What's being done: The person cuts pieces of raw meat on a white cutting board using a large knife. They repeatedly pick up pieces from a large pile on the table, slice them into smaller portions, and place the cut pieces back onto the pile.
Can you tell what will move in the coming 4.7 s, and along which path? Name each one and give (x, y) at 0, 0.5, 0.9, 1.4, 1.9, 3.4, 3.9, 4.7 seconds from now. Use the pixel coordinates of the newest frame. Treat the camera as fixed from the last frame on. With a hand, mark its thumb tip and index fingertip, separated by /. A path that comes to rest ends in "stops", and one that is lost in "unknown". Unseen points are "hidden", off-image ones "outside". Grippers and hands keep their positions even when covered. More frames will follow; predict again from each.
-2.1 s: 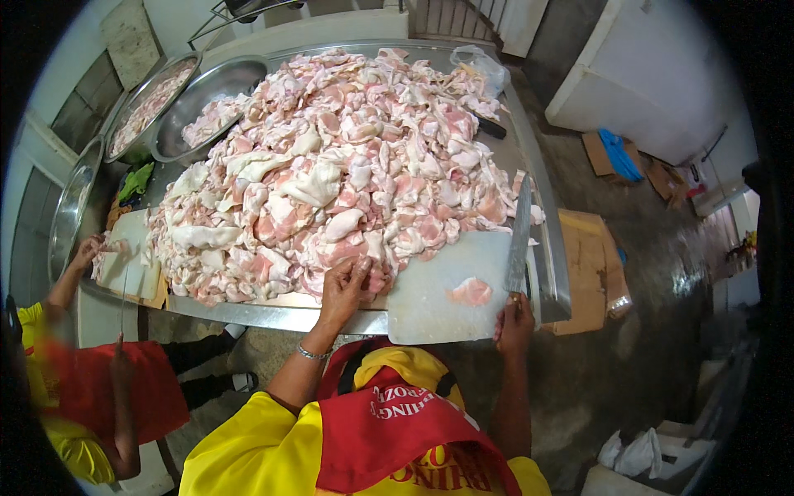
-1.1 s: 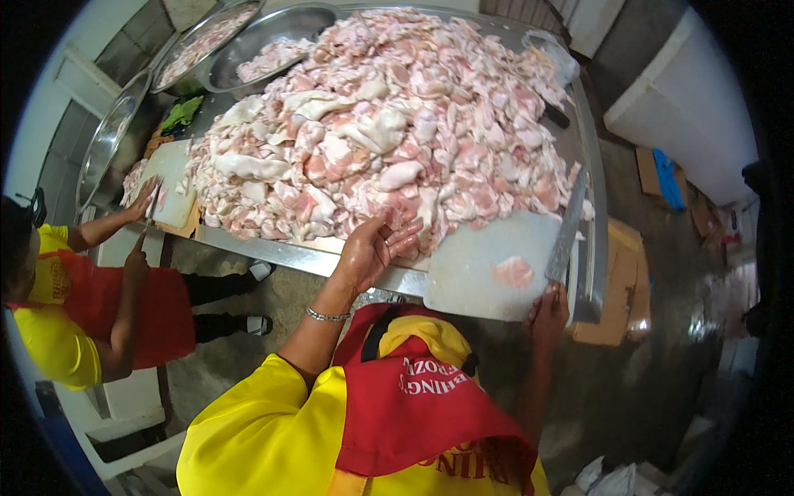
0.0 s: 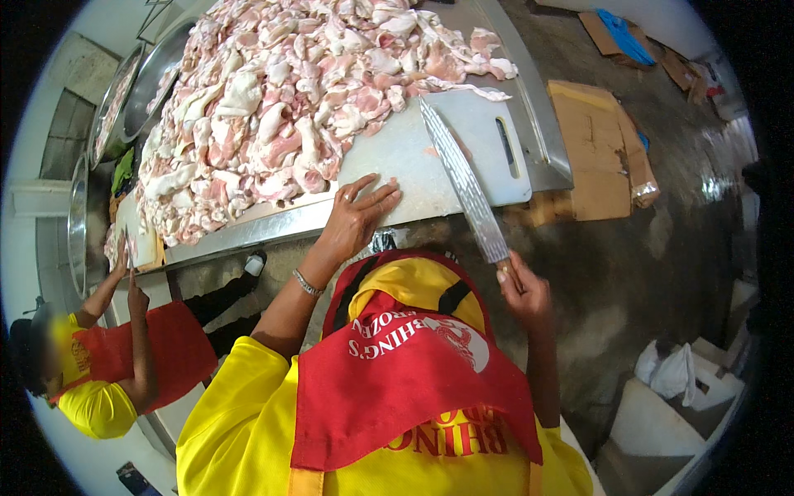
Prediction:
large knife: (471, 198) (450, 236) (447, 247) (434, 238) (425, 236) (432, 255) (442, 262) (490, 192)
small pink meat scrap: (382, 196) (391, 193) (389, 195) (387, 198) (385, 199) (387, 204) (379, 201) (409, 189)
left hand: (378, 218)/(399, 194) (380, 203)/(373, 194) (388, 206)/(386, 203) (383, 208)/(383, 203) (383, 212)/(383, 209) (379, 204)/(381, 201) (362, 203)/(357, 202) (412, 207)/(408, 193)
right hand: (503, 273)/(507, 251) (500, 309)/(498, 286) (498, 317)/(494, 294) (480, 308)/(479, 281) (475, 310)/(474, 284) (482, 326)/(480, 296) (497, 335)/(495, 304) (522, 277)/(527, 248)

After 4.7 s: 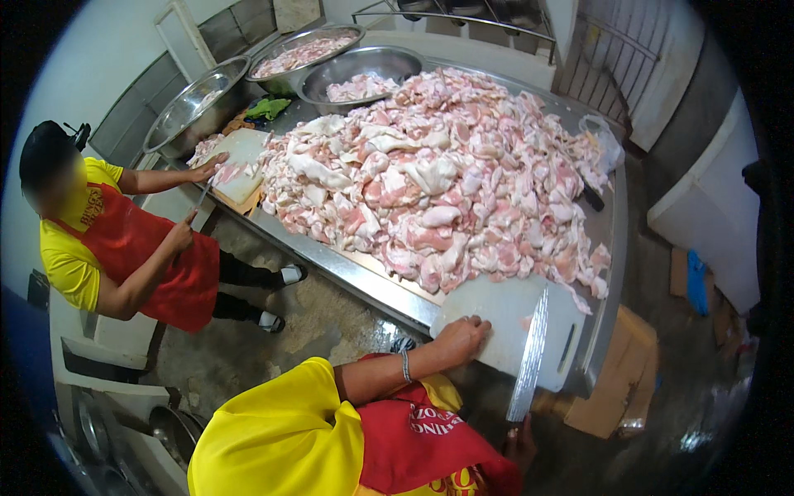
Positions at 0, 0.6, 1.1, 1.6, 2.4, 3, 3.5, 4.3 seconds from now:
large knife: (528, 362) (542, 357) (540, 368) (537, 394) (561, 381) (544, 375) (557, 380) (528, 370)
triangular pink meat piece: (527, 322) (527, 322) (527, 322) (531, 323) (486, 324) (506, 326) (530, 324) (514, 319)
small pink meat scrap: (484, 329) (449, 221) hidden hidden hidden hidden hidden hidden
left hand: (477, 342)/(482, 331) (449, 237)/(454, 235) (372, 62)/(371, 61) (528, 320)/(522, 302) (471, 319)/(472, 295) (495, 316)/(498, 307) (508, 320)/(504, 310) (476, 348)/(490, 326)
right hand: (512, 432)/(527, 415) (514, 424)/(532, 408) (498, 433)/(515, 422) (488, 447)/(506, 437) (518, 440)/(536, 426) (509, 438)/(525, 424) (515, 441)/(530, 428) (498, 438)/(512, 423)

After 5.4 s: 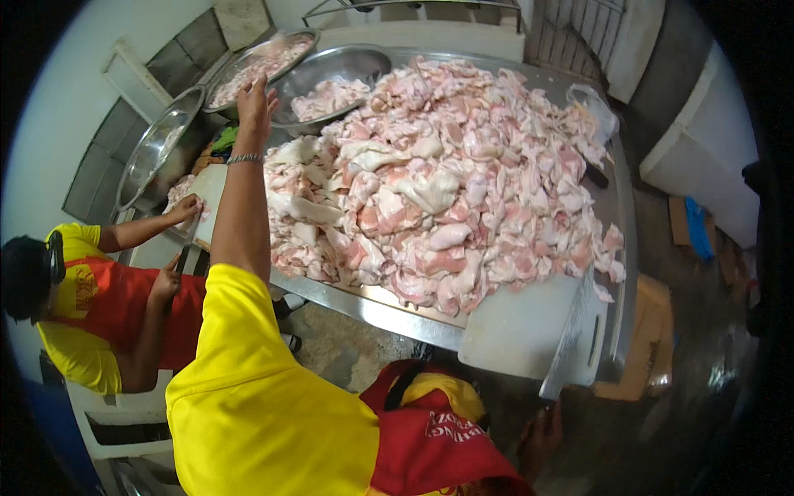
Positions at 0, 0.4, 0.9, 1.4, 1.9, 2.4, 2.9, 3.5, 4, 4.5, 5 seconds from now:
large knife: (567, 341) (555, 327) (554, 333) (567, 330) (572, 317) (578, 281) (589, 284) (591, 285) (588, 284) stops
folded white fat piece: (431, 191) (431, 191) (415, 142) (446, 116) (428, 158) (397, 162) (311, 68) hidden hidden hidden hidden
long white fat strip: (376, 156) (376, 156) (376, 156) (376, 156) (376, 156) (376, 156) (376, 156) (376, 155) (420, 85) (440, 52) (318, 29)
left hand: (262, 74)/(266, 77) (419, 214)/(412, 187) (407, 133)/(413, 126) (429, 108)/(448, 95) (425, 185)/(418, 169) (394, 148)/(386, 140) (305, 63)/(294, 62) (376, 169)/(378, 155) (416, 87)/(423, 81) outside (327, 23)/(329, 27)
right hand: (542, 414)/(555, 399) (529, 404)/(544, 388) (525, 405)/(542, 387) (534, 406)/(551, 388) (542, 392)/(556, 374) (556, 342)/(565, 330) (558, 345)/(565, 336) (558, 347)/(569, 336) (559, 345)/(568, 334) (553, 342)/(561, 329) (554, 343)/(561, 332)

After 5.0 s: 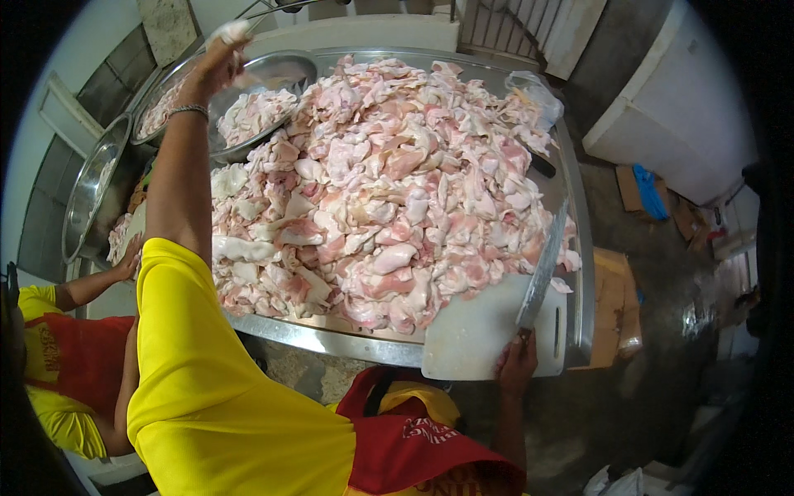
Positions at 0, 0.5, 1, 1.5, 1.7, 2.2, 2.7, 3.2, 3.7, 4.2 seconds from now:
large knife: (542, 273) (545, 276) (540, 273) (556, 340) (505, 356) (540, 365) (551, 379) (546, 368) (554, 362) (535, 359)
long white fat strip: (236, 43) (255, 118) (255, 118) (255, 118) (255, 118) (255, 118) hidden hidden hidden hidden
fatty meat piece with thin tail: (422, 140) (415, 146) (421, 171) (494, 328) (479, 321) (502, 327) (508, 322) (506, 300) (532, 283) (522, 314)
left hand: (245, 36)/(248, 39) (403, 169)/(402, 151) (416, 169)/(425, 154) (464, 344)/(482, 324) (474, 325)/(464, 301) (505, 312)/(505, 314) (514, 308)/(521, 284) (519, 300)/(518, 296) (527, 303)/(535, 298) (485, 371)/(505, 348)
right hand: (517, 340)/(522, 327) (521, 340)/(528, 327) (515, 336)/(522, 322) (523, 401)/(535, 384) (501, 423)/(507, 406) (515, 434)/(527, 417) (522, 443)/(527, 432) (519, 433)/(525, 421) (529, 429)/(540, 415) (520, 429)/(529, 411)

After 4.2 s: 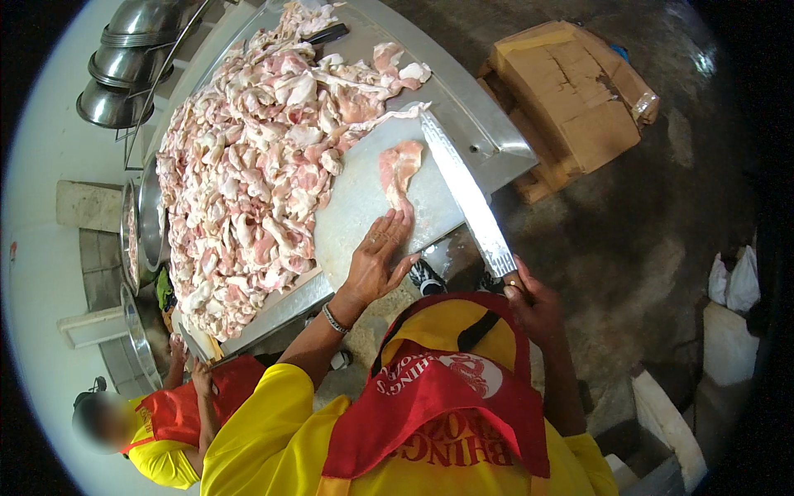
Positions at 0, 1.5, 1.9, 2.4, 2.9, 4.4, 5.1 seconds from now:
large knife: (471, 201) (444, 231) (417, 180) (422, 186) (426, 193) (457, 208) (404, 185)
fatty meat piece with thin tail: (399, 171) (404, 169) (401, 161) (402, 156) (402, 151) (396, 154) (402, 145)
thin pink meat slice: hidden hidden hidden hidden hidden (386, 191) (381, 168)
left hand: (409, 253)/(407, 218) (397, 175)/(378, 144) (399, 171)/(374, 140) unknown
right hand: (511, 293)/(514, 263) (482, 311)/(485, 278) (459, 254)/(461, 224) (470, 256)/(470, 227) (473, 260)/(473, 231) (511, 283)/(509, 247) (452, 252)/(453, 224)

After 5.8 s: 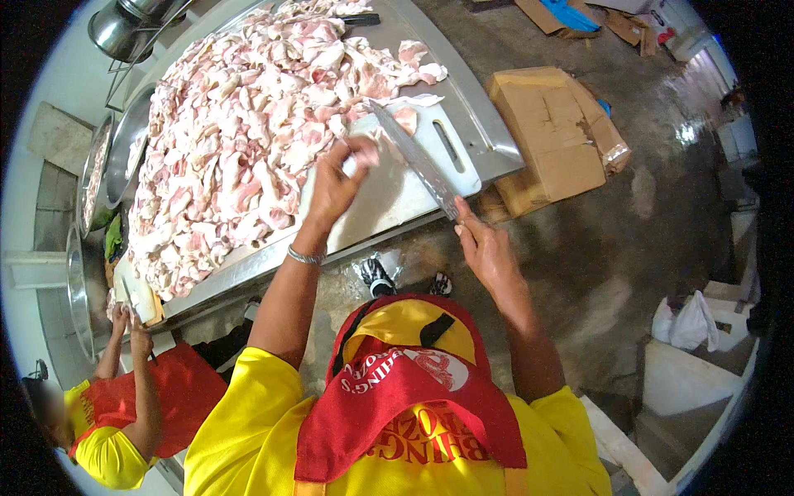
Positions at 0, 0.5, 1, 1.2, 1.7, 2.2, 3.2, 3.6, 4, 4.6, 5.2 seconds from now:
large knife: (419, 164) (423, 162) (422, 220) (427, 226) (399, 242) (394, 250) (387, 208) (390, 224) (387, 197) (399, 247) (410, 269)
thin pink meat slice: (365, 155) (376, 185) (370, 192) (363, 191) (365, 207) (367, 206) (370, 207) (372, 206) (374, 204) (374, 196) (374, 188)
left hand: (367, 169)/(370, 154) (393, 178)/(384, 147) (371, 170)/(356, 139) (362, 166)/(353, 140) (374, 176)/(358, 146) stops
right hand: (462, 230)/(461, 199) (461, 229)/(461, 197) (456, 304)/(459, 272) (448, 315)/(453, 281) (429, 332)/(434, 297) (425, 342)/(430, 307) (406, 291)/(411, 260) (415, 302)/(419, 271) (404, 269)/(408, 241) (427, 317)/(430, 285) (444, 344)/(450, 307)

